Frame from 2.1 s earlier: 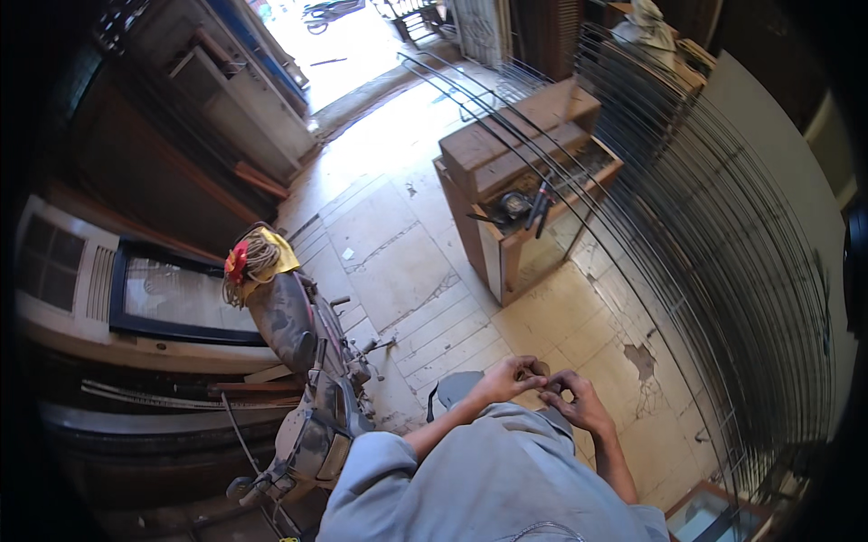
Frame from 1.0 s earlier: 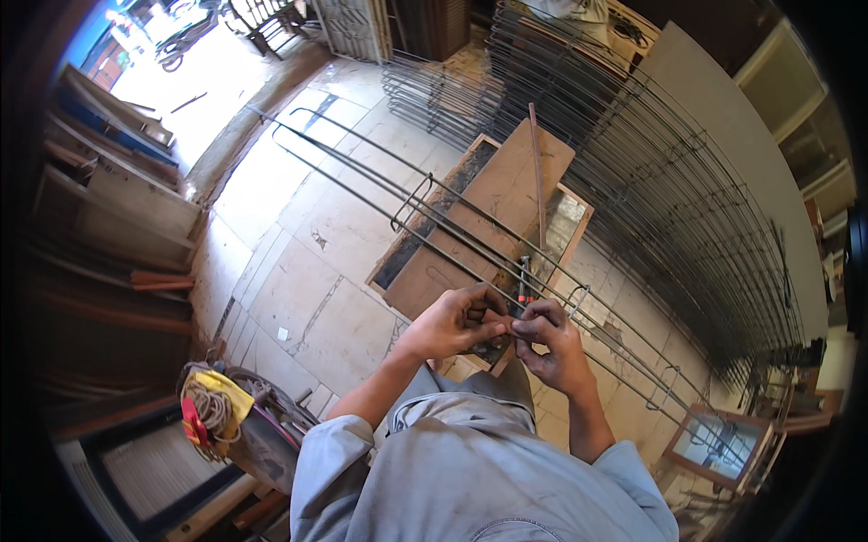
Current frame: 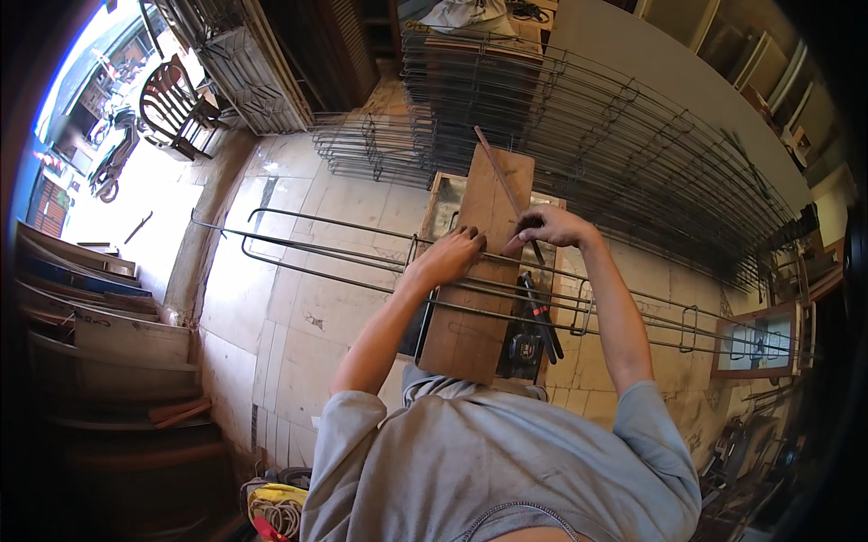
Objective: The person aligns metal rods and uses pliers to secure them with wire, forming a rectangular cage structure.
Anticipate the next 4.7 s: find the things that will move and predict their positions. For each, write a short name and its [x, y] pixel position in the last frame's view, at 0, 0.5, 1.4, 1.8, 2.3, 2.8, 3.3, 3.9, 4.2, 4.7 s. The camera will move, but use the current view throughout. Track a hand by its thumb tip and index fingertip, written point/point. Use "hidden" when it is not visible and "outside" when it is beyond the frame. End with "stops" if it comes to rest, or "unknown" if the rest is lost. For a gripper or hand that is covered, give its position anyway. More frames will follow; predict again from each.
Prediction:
long steel rebar cage with hooked rods: [502, 285] [498, 286] [492, 281] [458, 270] [370, 263] [392, 265] [468, 280] [457, 275] [384, 272] [383, 269]
long thin wooden strip: [507, 190] [508, 181] [507, 178] [493, 168] [498, 174] stops
left hand: [480, 257]/[479, 245] [481, 257]/[482, 246] [534, 284]/[522, 256] [503, 278]/[496, 237] [250, 247]/[264, 251] [260, 243]/[272, 246] [249, 240]/[256, 258] [248, 246]/[260, 252] stops
right hand: [523, 239]/[517, 231] [508, 240]/[503, 228] [520, 198]/[530, 191] [496, 181]/[510, 172] [258, 214]/[280, 218] [266, 227]/[285, 227] [260, 236]/[276, 229] [259, 235]/[278, 233] [257, 227]/[281, 230] [265, 193]/[289, 193]

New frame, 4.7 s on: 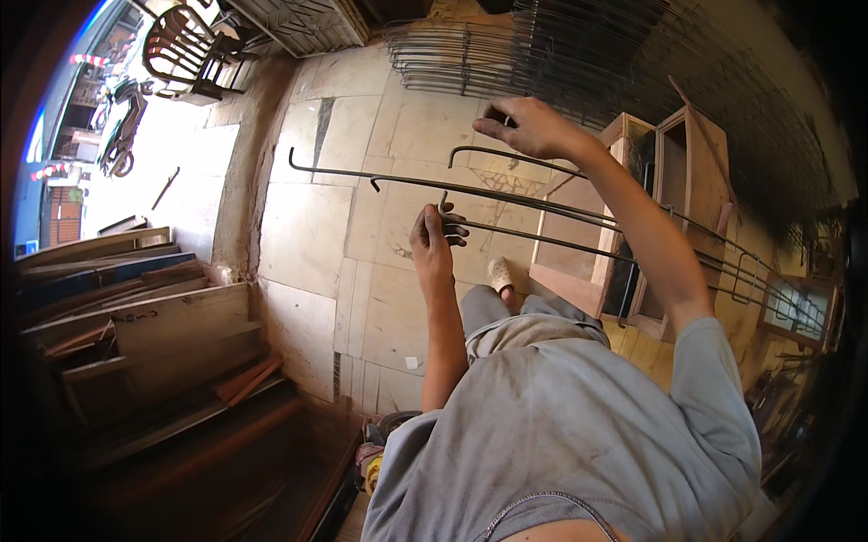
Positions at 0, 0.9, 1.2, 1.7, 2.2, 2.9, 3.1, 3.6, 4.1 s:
long steel rebar cage with hooked rods: [644, 241] [678, 241] [685, 255] [678, 245] [679, 242] [684, 243] [684, 244] [684, 242] [678, 233]
left hand: [425, 208]/[446, 210] [479, 137]/[458, 146] [497, 158]/[481, 161] [509, 183]/[498, 177] [519, 172]/[508, 183] [518, 172]/[507, 181] [517, 173]/[505, 178] [517, 176]/[506, 176] [478, 175]/[476, 179]
right hand: [474, 126]/[492, 126] [430, 201]/[415, 188] [449, 203]/[442, 192] [470, 216]/[454, 205] [473, 217]/[459, 208] [476, 213]/[459, 209] [477, 205]/[460, 209] [476, 207]/[462, 215] [477, 221]/[460, 214]

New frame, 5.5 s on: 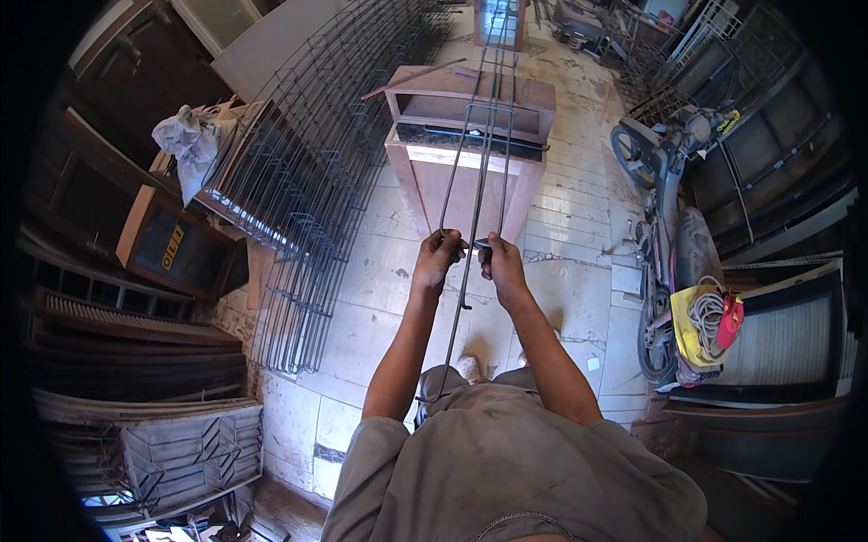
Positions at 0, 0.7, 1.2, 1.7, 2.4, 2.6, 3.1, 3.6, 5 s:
small reddish wooden block: [465, 70] [465, 70] [465, 70] [465, 70] [465, 70] [465, 70] [463, 75] [453, 86] [461, 87]
left hand: [457, 234]/[459, 236] [458, 235]/[458, 239] [455, 233]/[456, 237] [458, 238]/[457, 242] [455, 236]/[457, 237] [459, 243]/[457, 243] [459, 259]/[455, 259] [461, 256]/[455, 253] [451, 240]/[455, 246]
right hand: [491, 233]/[480, 248] [487, 235]/[481, 249] [485, 241]/[478, 253] [487, 241]/[478, 251] [539, 160]/[540, 172] [503, 89]/[505, 89] [466, 78]/[461, 73] [459, 93]/[448, 84] [546, 214]/[544, 209]

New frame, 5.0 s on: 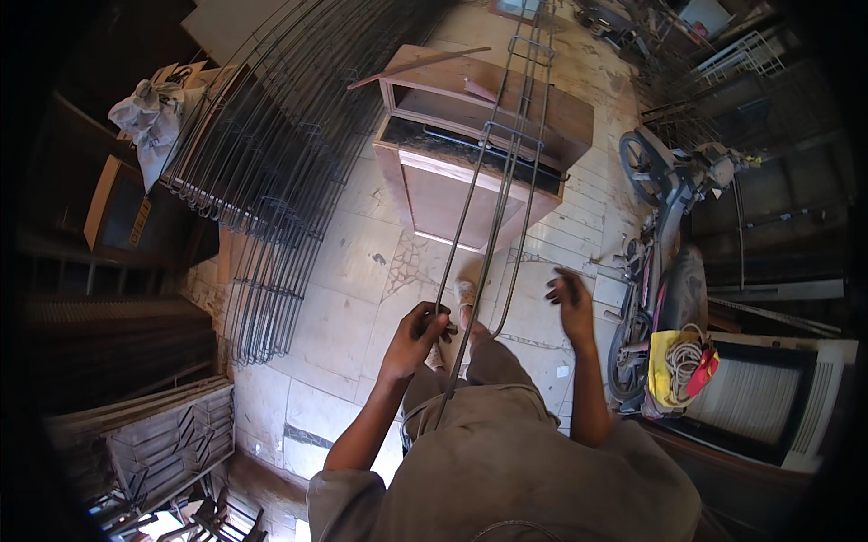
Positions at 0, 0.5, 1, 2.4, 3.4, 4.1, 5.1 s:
long steel rebar cage with hooked rods: [519, 111] [518, 134] [515, 142] [519, 142] [524, 135] [532, 115] [534, 116]
left hand: [446, 317]/[449, 315] [457, 317]/[459, 306] [458, 313]/[457, 309] [441, 310]/[450, 310] [471, 218]/[449, 193] [478, 161]/[488, 123] [481, 158]/[498, 122]
right hand: [557, 281]/[555, 270] [500, 323]/[487, 323] [489, 322]/[479, 327] [491, 324]/[481, 332] [505, 314]/[475, 329] [483, 328]/[466, 342] [501, 329]/[475, 346]

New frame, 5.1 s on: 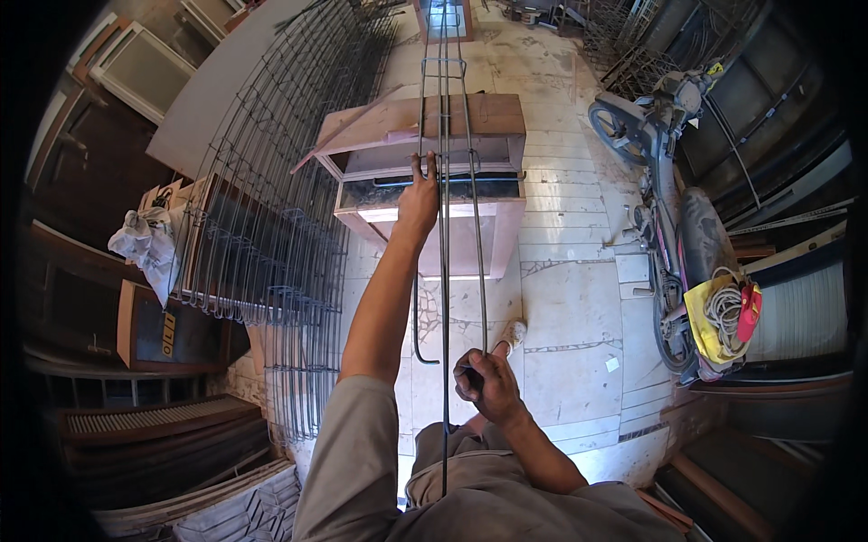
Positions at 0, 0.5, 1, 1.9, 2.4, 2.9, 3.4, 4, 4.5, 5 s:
long steel rebar cage with hooked rods: [445, 133] [445, 131] [446, 130] [446, 131] [430, 160] [426, 158] [432, 155] stops
left hand: [426, 192]/[427, 152] [424, 193]/[427, 152] [423, 194]/[426, 152] [424, 201]/[419, 156] [402, 357]/[409, 344] [425, 350]/[434, 355] stops
right hand: [477, 352]/[459, 375] [456, 348]/[464, 372] [460, 352]/[476, 377] [460, 354]/[472, 369] [482, 352]/[480, 366] [467, 351]/[479, 365] [467, 353]/[478, 367] [468, 351]/[477, 367] [479, 339]/[466, 359] [480, 341]/[466, 361]

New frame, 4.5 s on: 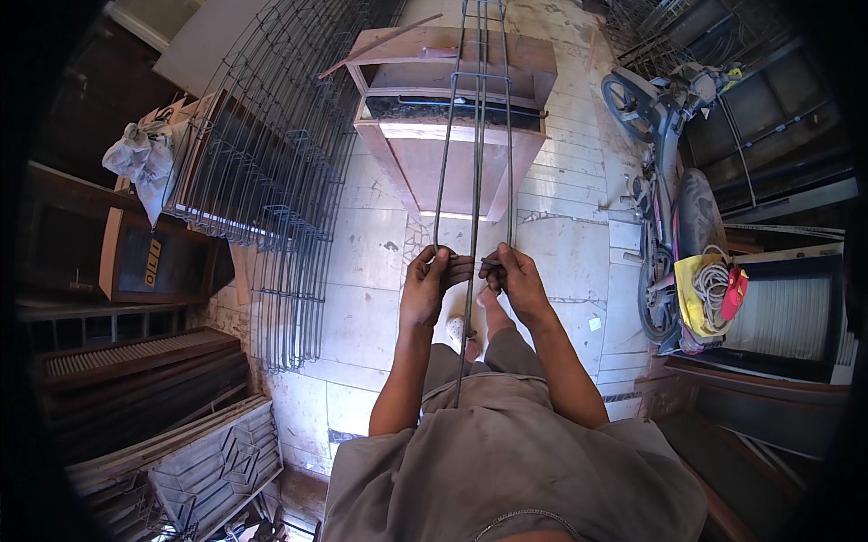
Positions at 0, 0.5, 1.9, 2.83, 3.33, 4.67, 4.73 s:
long steel rebar cage with hooked rods: [481, 65] [483, 66] [510, 46] [472, 54] [472, 66] [457, 93] [457, 93]
black and red pliers: hidden hidden [500, 38] [500, 38] [475, 54] [532, 25] [533, 25]
left hand: [444, 249]/[453, 254] [445, 251]/[452, 254] [619, 239]/[604, 230] [510, 24]/[495, 20] [502, 21]/[493, 24] [546, 201]/[539, 224] [528, 226]/[523, 255]
right hand: [503, 244]/[485, 265] [504, 245]/[486, 266] [616, 172]/[612, 183] [514, 50]/[507, 42] [507, 67]/[499, 66] [541, 34]/[549, 32] [543, 35]/[551, 34]

